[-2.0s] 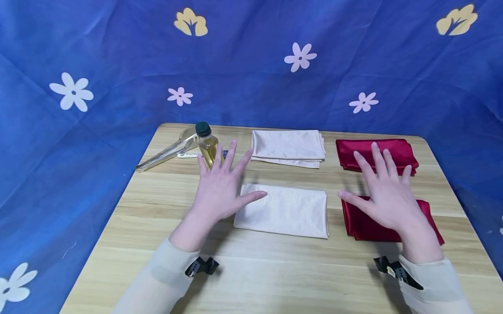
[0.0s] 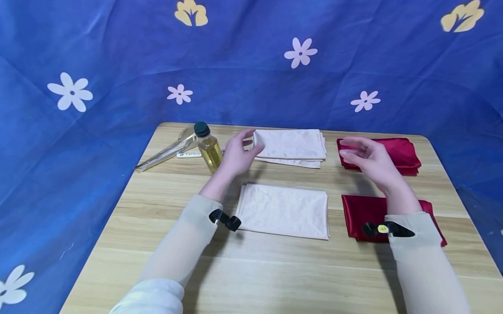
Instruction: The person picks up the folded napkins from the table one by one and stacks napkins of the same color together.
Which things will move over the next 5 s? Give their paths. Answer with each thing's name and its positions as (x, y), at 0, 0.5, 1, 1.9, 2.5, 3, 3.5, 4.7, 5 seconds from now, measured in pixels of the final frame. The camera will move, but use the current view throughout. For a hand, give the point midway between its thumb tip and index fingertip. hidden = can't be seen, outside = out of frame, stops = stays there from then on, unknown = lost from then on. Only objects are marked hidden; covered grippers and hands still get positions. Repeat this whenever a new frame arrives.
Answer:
left hand: (246, 136) (246, 135) (242, 138) (243, 147) (246, 144) (242, 145) (243, 145) (247, 138) (248, 136)
right hand: (330, 146) (321, 143) (316, 144) (308, 151) (309, 148) (307, 156) (306, 145) (313, 143) (318, 142)

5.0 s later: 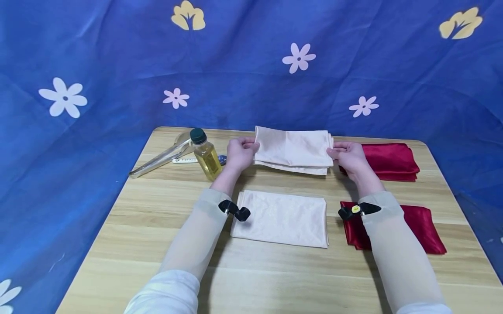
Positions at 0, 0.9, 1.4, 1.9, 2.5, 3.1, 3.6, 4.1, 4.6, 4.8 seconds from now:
folded white satin napkin: (293, 150) (298, 157) (299, 163) (297, 168) (290, 179) (285, 195) (285, 205) (284, 211) stops
left hand: (245, 142) (245, 150) (244, 156) (239, 162) (229, 174) (225, 191) (225, 200) (225, 210) (226, 204) (225, 205)
right hand: (316, 147) (324, 154) (328, 160) (328, 165) (323, 179) (320, 196) (318, 206) (314, 213) stops

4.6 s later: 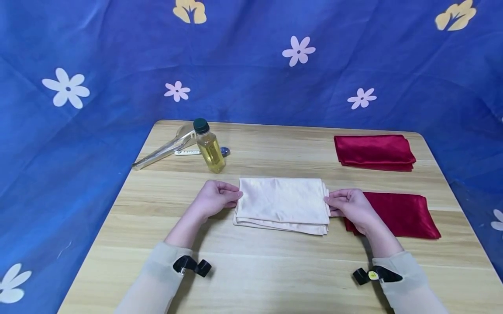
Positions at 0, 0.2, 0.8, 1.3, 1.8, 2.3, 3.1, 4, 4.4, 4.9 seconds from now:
left hand: (227, 194) (227, 195) (226, 197) (226, 188) (244, 173) (272, 160) (301, 150) (330, 151) (336, 150) (337, 149)
right hand: (312, 200) (313, 203) (314, 205) (326, 194) (357, 177) (394, 162) (405, 150) (399, 151) (393, 154) (394, 150)

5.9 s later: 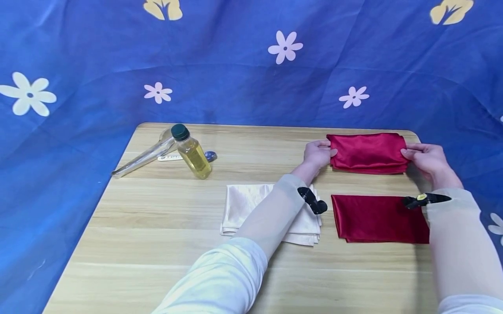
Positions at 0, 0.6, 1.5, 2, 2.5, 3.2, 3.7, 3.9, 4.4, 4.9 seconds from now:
folded red satin napkin: (368, 153) (368, 152) (379, 156) (380, 168) (381, 180) (385, 197) (386, 205) (387, 209) (386, 214) (383, 214)
left hand: (322, 147) (320, 148) (325, 152) (323, 164) (322, 175) (325, 194) (329, 203) (329, 206) (329, 211) (328, 212)
right hand: (389, 147) (393, 146) (409, 151) (414, 164) (417, 177) (422, 195) (422, 204) (422, 207) (421, 213) (416, 213)

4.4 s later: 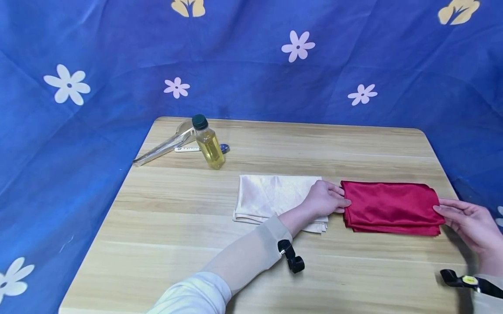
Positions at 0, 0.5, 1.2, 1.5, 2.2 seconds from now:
left hand: (337, 201) (336, 202) (336, 203) (337, 203) (327, 187)

